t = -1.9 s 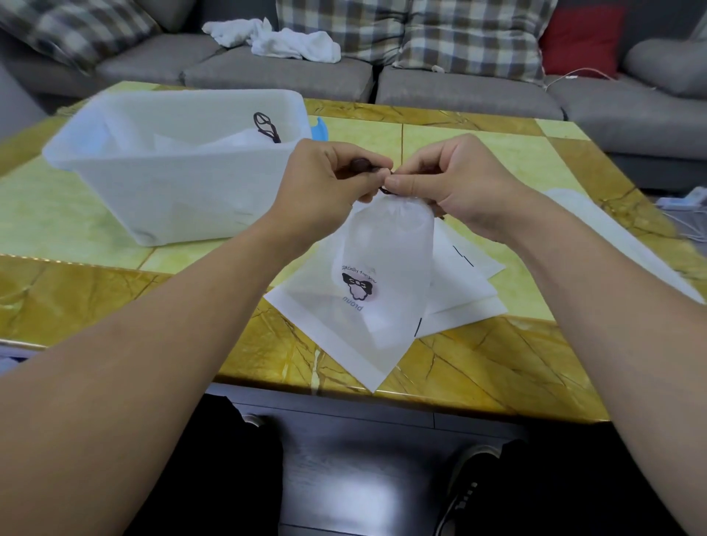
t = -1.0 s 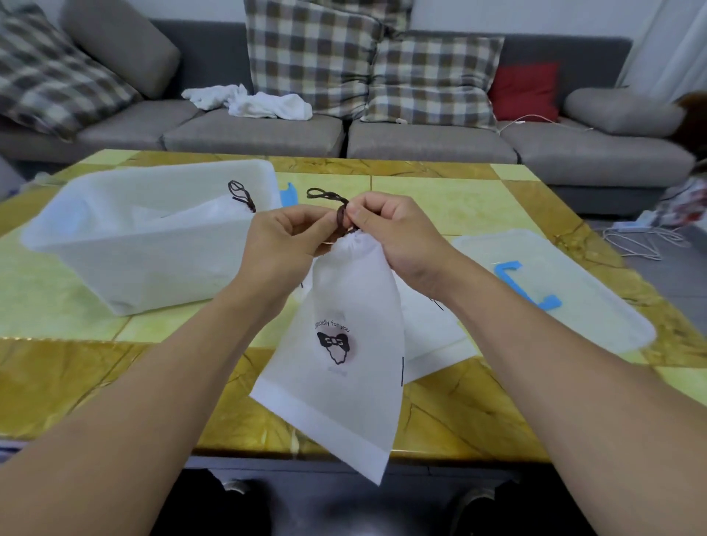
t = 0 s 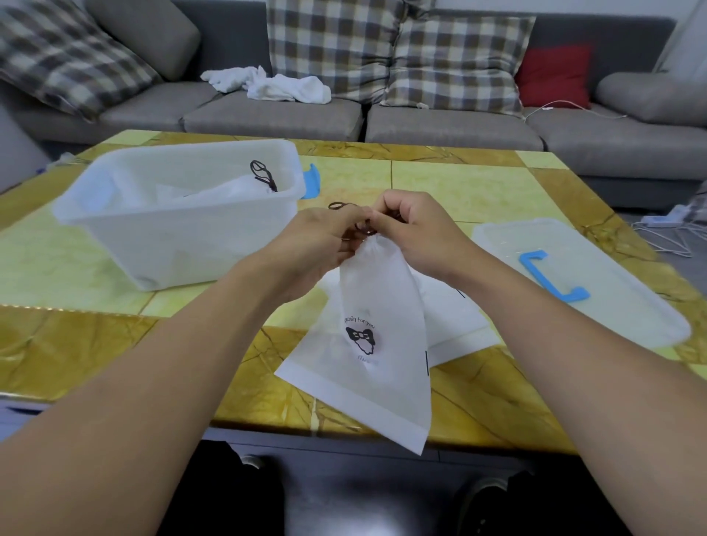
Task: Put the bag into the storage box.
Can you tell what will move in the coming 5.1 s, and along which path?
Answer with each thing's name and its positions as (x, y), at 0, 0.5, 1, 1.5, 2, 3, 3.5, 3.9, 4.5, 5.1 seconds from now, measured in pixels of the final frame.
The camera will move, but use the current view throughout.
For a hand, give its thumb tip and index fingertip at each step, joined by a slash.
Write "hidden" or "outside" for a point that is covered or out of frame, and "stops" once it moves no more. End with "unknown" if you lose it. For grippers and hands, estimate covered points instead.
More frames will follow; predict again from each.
white drawstring bag with bear print: (365, 338) (348, 337) (347, 341) (357, 347) (384, 347) (369, 344) (309, 307) (356, 294) (167, 139) (212, 180)
left hand: (370, 216)/(373, 230) (344, 221)/(348, 227) (366, 227)/(360, 206) (359, 226)/(368, 226) (361, 225)/(372, 232) (344, 237)/(345, 250) (328, 243)/(321, 252) (339, 210)/(341, 224) (189, 192)/(181, 229) (223, 187)/(210, 186)
right hand: (366, 214)/(374, 232) (372, 215)/(368, 239) (366, 218)/(362, 243) (366, 221)/(377, 239) (370, 224)/(366, 232) (381, 227)/(377, 235) (407, 235)/(393, 228) (355, 258)/(352, 238) (239, 150)/(234, 143) (269, 107)/(267, 114)

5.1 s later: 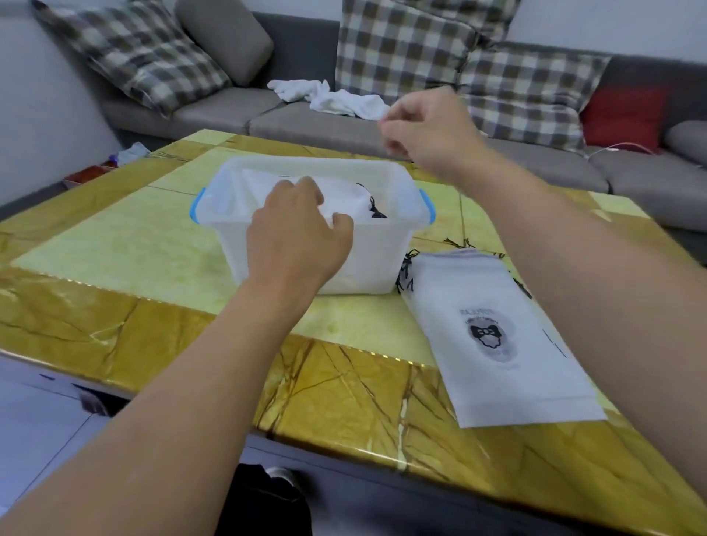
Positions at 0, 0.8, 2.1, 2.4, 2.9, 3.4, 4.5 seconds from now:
white drawstring bag with bear print: (486, 332) (475, 342) (492, 354) (468, 348) (485, 306) (474, 302) (502, 336)
left hand: (335, 204)/(318, 200) (444, 257)/(436, 244) (400, 203)/(416, 243) (393, 207)/(409, 236) (344, 207)/(373, 207) (312, 156)/(323, 190) (468, 253)/(482, 260)
right hand: (387, 130)/(381, 136) (462, 288)/(466, 266) (532, 246)/(533, 284) (538, 263)/(547, 291) (581, 227)/(593, 246) (643, 229)/(651, 251) (478, 253)/(466, 233)

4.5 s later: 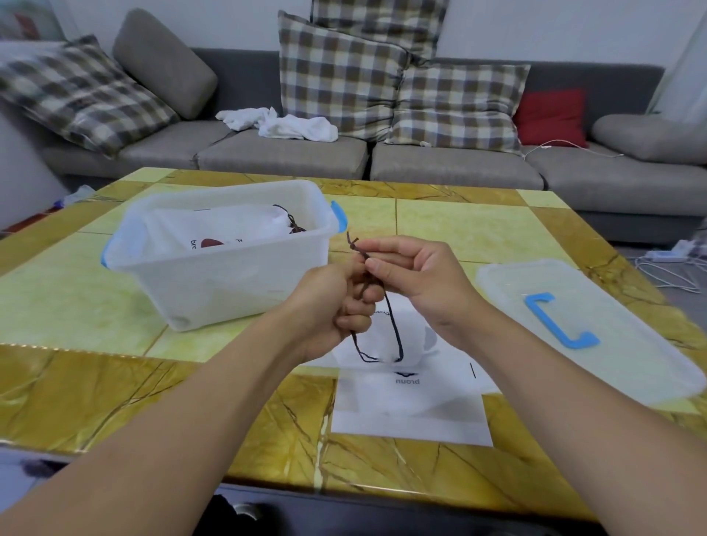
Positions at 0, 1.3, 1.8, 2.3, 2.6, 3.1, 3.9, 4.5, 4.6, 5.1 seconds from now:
white drawstring bag with bear print: (381, 345) (349, 352) (338, 362) (352, 338) (352, 341) (347, 330) (356, 402) (361, 411) (358, 413) (347, 402)
left hand: (366, 267)/(372, 273) (364, 238)/(372, 265) (364, 235)/(387, 273) (338, 254)/(322, 265) (364, 316)/(333, 299) (373, 265)/(361, 303) (377, 263)/(390, 284) (385, 277)/(400, 302) (386, 274)/(395, 303) (378, 260)/(398, 276)
right hand: (372, 267)/(361, 249) (382, 250)/(361, 282) (385, 236)/(377, 245) (408, 254)/(411, 259) (393, 329)/(407, 325) (410, 270)/(419, 298) (397, 248)/(403, 247) (388, 264)/(385, 267) (387, 283)/(375, 269) (396, 250)/(391, 255)

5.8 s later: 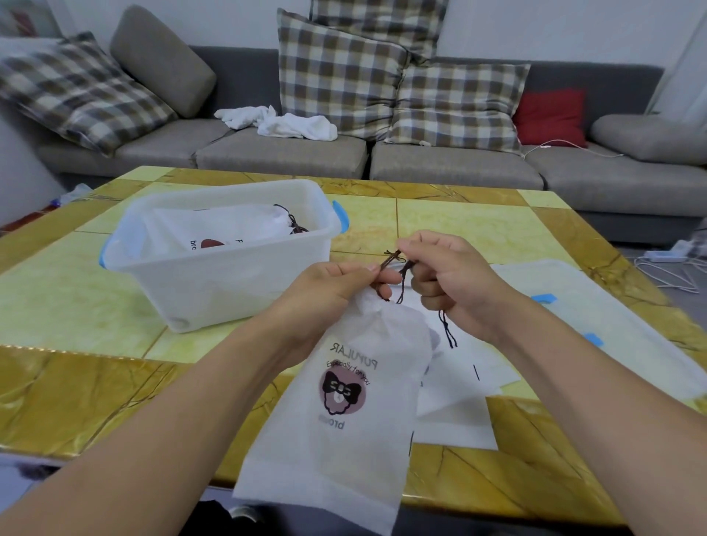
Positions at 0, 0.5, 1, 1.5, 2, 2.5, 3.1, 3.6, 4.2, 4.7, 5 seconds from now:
white drawstring bag with bear print: (342, 398) (342, 394) (354, 392) (374, 393) (380, 382) (381, 375) (383, 387) (373, 389) (374, 382) (365, 373) (367, 369)
left hand: (379, 265)/(400, 283) (371, 269)/(374, 286) (378, 272)/(387, 270) (381, 259)/(394, 276) (357, 243)/(368, 272) (364, 242)/(378, 267) (369, 241)/(383, 286) (371, 258)/(378, 280) (380, 260)/(385, 279) (378, 258)/(369, 253) (381, 261)/(378, 260)
right hand: (400, 245)/(421, 258) (395, 249)/(402, 260) (413, 244)/(411, 269) (391, 254)/(388, 264) (389, 268)/(391, 276) (402, 245)/(408, 265) (379, 268)/(376, 284) (390, 282)/(375, 279) (387, 275)/(376, 277) (385, 272)/(381, 277) (382, 277)/(389, 285)

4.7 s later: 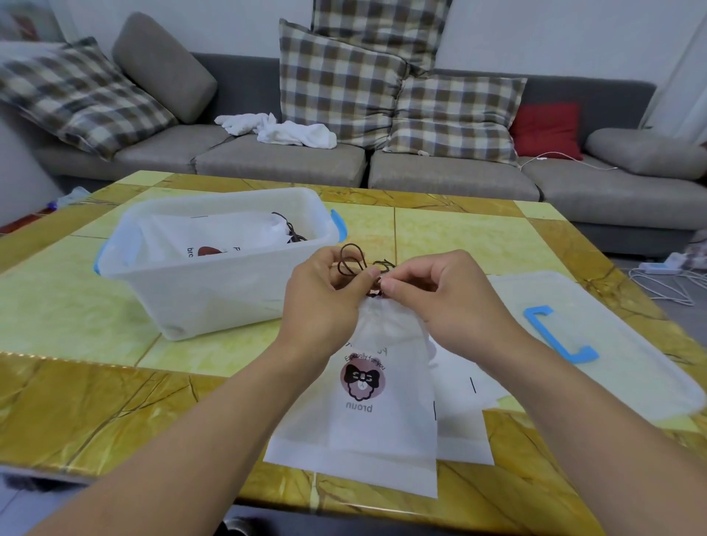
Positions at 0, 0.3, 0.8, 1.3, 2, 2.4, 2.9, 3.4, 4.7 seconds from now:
white drawstring bag with bear print: (361, 385) (363, 381) (329, 377) (341, 382) (333, 409) (353, 405) (370, 425) (389, 416) (366, 395)
left hand: (375, 269)/(367, 264) (379, 272)/(375, 271) (378, 269)/(369, 265) (379, 274)/(376, 268) (392, 290)/(394, 280) (378, 281)/(383, 274) (373, 307)/(377, 306) (374, 298)/(376, 299) (376, 292)/(384, 281)
right hand: (383, 283)/(378, 288) (379, 288)/(386, 296) (366, 297)/(383, 292) (373, 288)/(387, 284) (380, 314)/(376, 315) (396, 289)/(392, 296) (396, 309)/(387, 296) (393, 280)/(385, 283) (373, 303)/(389, 314)

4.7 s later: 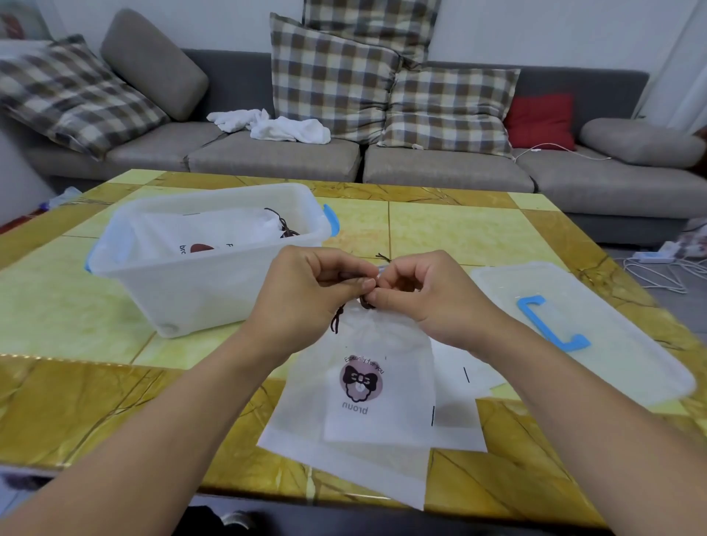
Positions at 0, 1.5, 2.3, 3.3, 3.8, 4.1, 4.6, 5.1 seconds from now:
white drawstring bag with bear print: (359, 387) (386, 395) (370, 408) (357, 414) (368, 396) stops
left hand: (368, 285)/(375, 273) (369, 291)/(375, 281) (373, 290)/(365, 275) (364, 300)/(366, 291) (359, 283)/(362, 294) (368, 267)/(383, 287) (350, 291)/(355, 293) (354, 274)/(347, 278)
right hand: (365, 296)/(381, 306) (398, 280)/(374, 265) (371, 303)/(370, 303) (363, 280)/(365, 302) (369, 276)/(381, 296) (367, 266)/(372, 286) (372, 281)/(381, 301) (365, 283)/(369, 305)

